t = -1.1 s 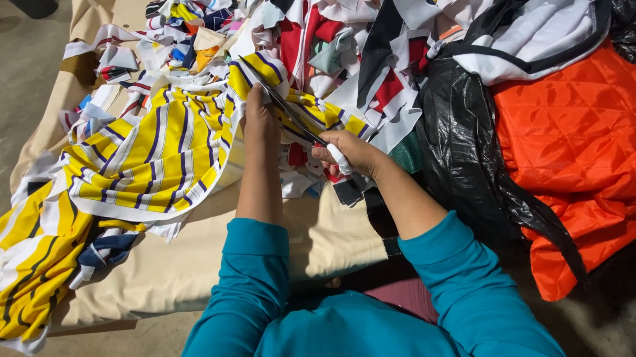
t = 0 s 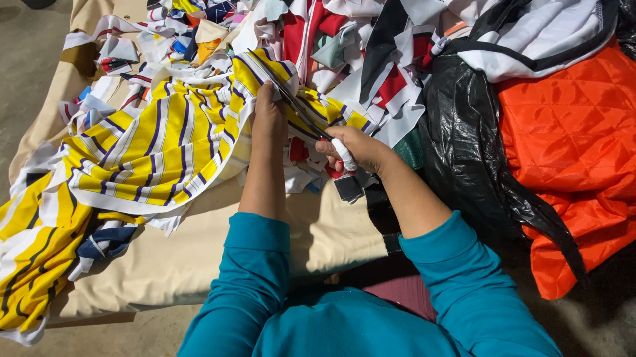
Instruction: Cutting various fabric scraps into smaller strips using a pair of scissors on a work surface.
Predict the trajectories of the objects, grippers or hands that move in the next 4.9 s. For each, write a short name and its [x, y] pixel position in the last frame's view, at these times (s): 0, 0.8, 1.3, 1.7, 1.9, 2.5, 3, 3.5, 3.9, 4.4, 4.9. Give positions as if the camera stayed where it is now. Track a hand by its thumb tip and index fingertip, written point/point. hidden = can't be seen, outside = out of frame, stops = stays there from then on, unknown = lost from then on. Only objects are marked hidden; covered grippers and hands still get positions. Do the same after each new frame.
scissors with white-wrapped handle: [306, 119] [305, 117] [306, 116] [303, 124] [304, 126] [304, 124] [304, 127] [298, 126] stops
left hand: [272, 76]/[264, 83] [276, 81]/[271, 90] [265, 66]/[266, 70] [250, 69]/[253, 76] [255, 75]/[257, 79] [254, 78]/[256, 84] [258, 80]/[257, 86] [250, 80]/[261, 86] [231, 70]/[254, 83] [237, 73]/[254, 83] [241, 75]/[255, 86]
right hand: [313, 145]/[322, 152] [309, 148]/[325, 154] [314, 146]/[331, 149] [314, 152]/[327, 161] [310, 152]/[321, 164] [309, 148]/[321, 157] [310, 163]/[319, 160] [315, 166]/[318, 159] [315, 153]/[318, 154] [307, 155]/[314, 158] [308, 159]/[315, 159]

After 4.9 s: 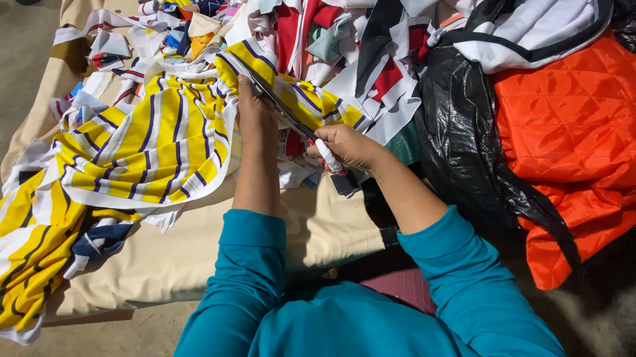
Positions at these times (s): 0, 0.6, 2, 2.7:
left hand: [236, 69]/[250, 79] [246, 70]/[252, 83] [239, 75]/[248, 75] [242, 69]/[239, 72]
right hand: [305, 153]/[312, 154] [300, 149]/[312, 152] [304, 143]/[306, 151] [308, 140]/[313, 149]

